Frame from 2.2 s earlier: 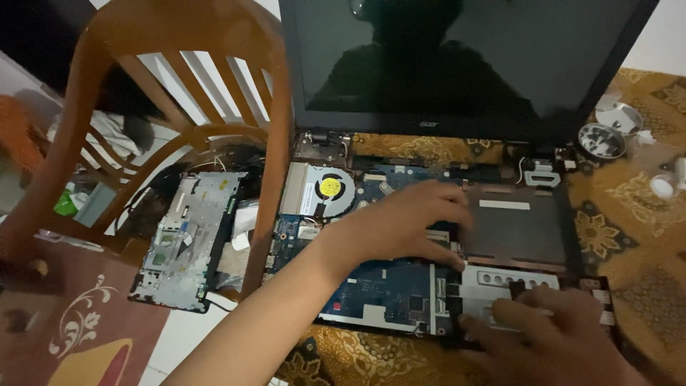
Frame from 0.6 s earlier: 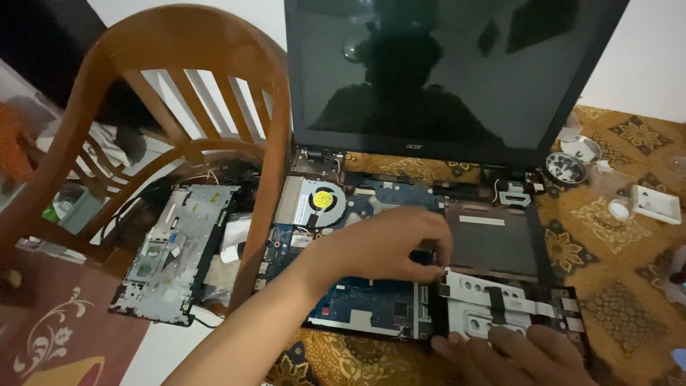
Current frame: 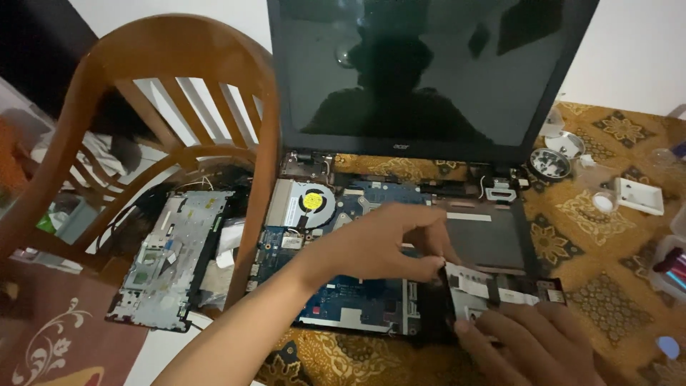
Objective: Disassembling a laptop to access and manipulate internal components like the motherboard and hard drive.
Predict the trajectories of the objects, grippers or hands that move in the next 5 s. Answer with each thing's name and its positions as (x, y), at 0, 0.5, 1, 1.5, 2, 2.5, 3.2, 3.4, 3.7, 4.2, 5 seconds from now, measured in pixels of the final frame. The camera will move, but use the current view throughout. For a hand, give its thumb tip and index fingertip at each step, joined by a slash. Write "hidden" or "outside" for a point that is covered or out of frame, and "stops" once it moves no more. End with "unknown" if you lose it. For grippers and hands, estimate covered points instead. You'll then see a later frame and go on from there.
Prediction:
blue and silver laptop hard drive: (491, 305) (516, 312) (499, 307) (480, 313) (516, 317) (508, 323) (650, 257) outside (635, 255) (608, 267) (601, 262)
left hand: (437, 269)/(436, 260) (438, 327)/(458, 291) (477, 318)/(482, 278) (452, 322)/(492, 289) (469, 311)/(507, 299) (473, 311)/(505, 301) (461, 273)/(462, 233) (430, 235)/(439, 216) (411, 244)/(434, 232) (425, 283)/(428, 296) (422, 287)/(434, 295)
right hand: (468, 345)/(457, 327) (549, 315)/(594, 278) (517, 318)/(550, 269) (503, 336)/(527, 293) (546, 337)/(518, 309) (508, 358)/(514, 319) outside outside (665, 226)/(674, 222) (606, 239)/(620, 223) (546, 275)/(544, 250)

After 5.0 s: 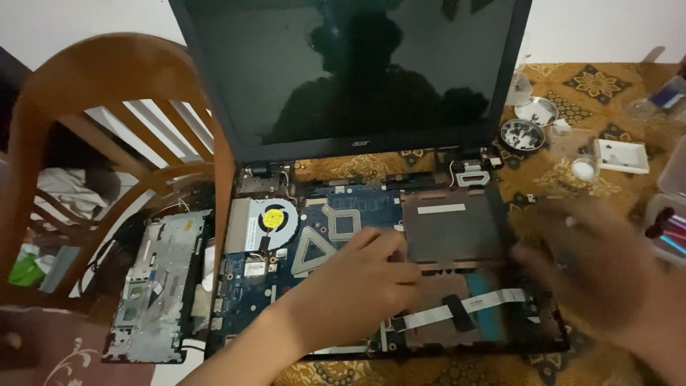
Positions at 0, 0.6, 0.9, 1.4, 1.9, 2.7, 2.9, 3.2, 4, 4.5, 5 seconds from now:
left hand: (392, 296)/(406, 302) (381, 278)/(402, 276) (343, 318)/(350, 305) (355, 378)/(361, 353) (365, 374)/(364, 349) (352, 378)/(354, 351) (347, 383)/(351, 356) (340, 374)/(351, 357) (343, 380)/(358, 355) (339, 368)/(351, 351) (341, 371)/(358, 350)
right hand: (525, 261)/(521, 234) (485, 327)/(463, 293) (501, 312)/(483, 286) (512, 314)/(495, 289) (520, 314)/(496, 284) (445, 373)/(441, 349) outside/(389, 367) outside/(384, 363) outside/(394, 357) outside/(383, 364) outside/(396, 353)

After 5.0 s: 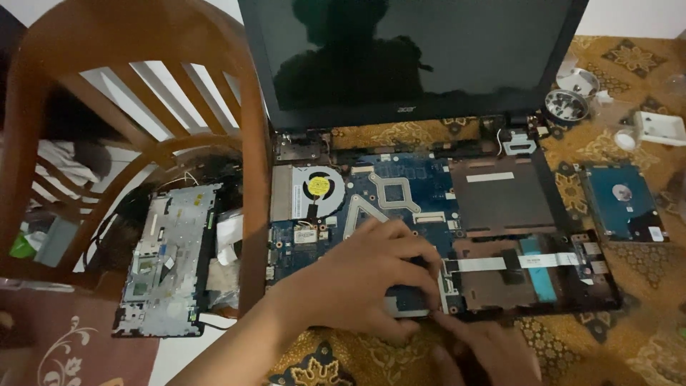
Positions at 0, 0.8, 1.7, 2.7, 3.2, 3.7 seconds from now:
right hand: (438, 356)/(436, 319) (442, 362)/(437, 323) (422, 363)/(426, 317) (442, 371)/(429, 326) unknown

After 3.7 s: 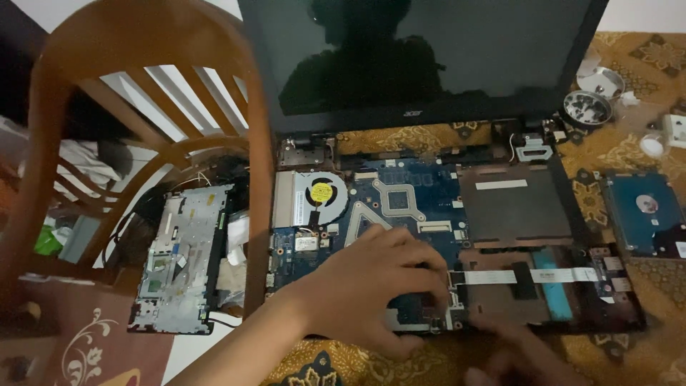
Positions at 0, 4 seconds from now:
left hand: (418, 345)/(429, 314) (325, 241)/(331, 212)

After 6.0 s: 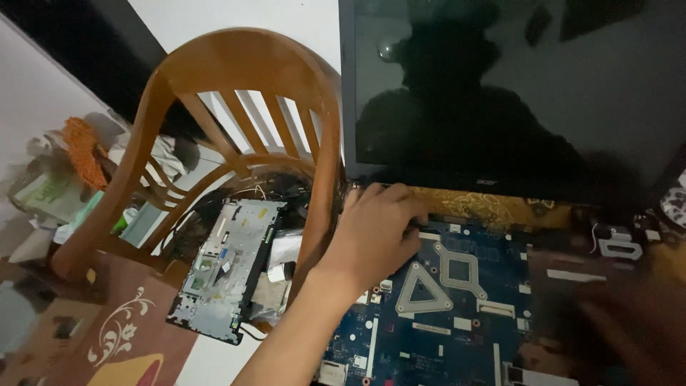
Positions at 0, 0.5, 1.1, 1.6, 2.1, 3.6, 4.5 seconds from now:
laptop display cable with connector: hidden (422, 224) (422, 227) (423, 224) (424, 219) (428, 240) (390, 213)
left hand: (410, 228)/(422, 220) (413, 227)/(415, 229) (411, 227)/(404, 229) (404, 221)/(405, 216) (409, 220)/(404, 219) (395, 231)/(421, 217) (358, 223)/(373, 211)
right hand: (593, 317)/(580, 303) (462, 246)/(456, 231) (453, 241)/(454, 231) (450, 241)/(451, 230) (458, 232)/(459, 221) (615, 312)/(597, 296) (605, 316)/(591, 297)

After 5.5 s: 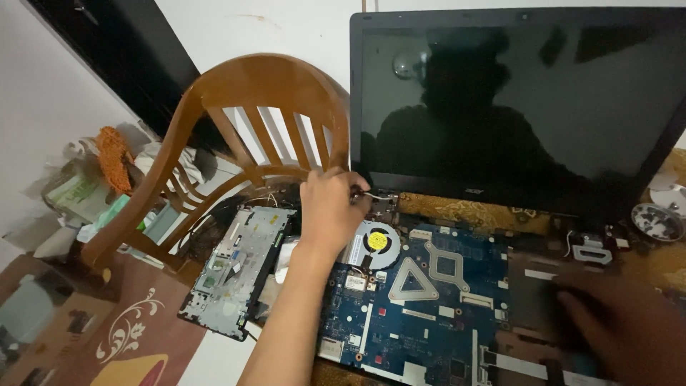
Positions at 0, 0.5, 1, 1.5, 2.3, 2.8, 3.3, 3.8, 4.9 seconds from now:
small clear plastic box with hinged lid: hidden hidden hidden (670, 172) (671, 173) outside (661, 278) (590, 275) (585, 272)
laptop display cable with connector: (374, 196) (426, 202) (427, 211) stops
left hand: (361, 201)/(366, 189) (412, 219)/(425, 207) (406, 221)/(421, 212) (431, 253)/(437, 226) (439, 260)/(438, 240) (433, 265)/(434, 248) (438, 273)/(436, 254) (446, 266)/(441, 248) (451, 272)/(463, 261)
right hand: (575, 306)/(563, 291) (574, 304)/(561, 289) (572, 303)/(560, 286) (586, 297)/(571, 284) (666, 169)/outside outside outside (651, 309)/(657, 297) outside

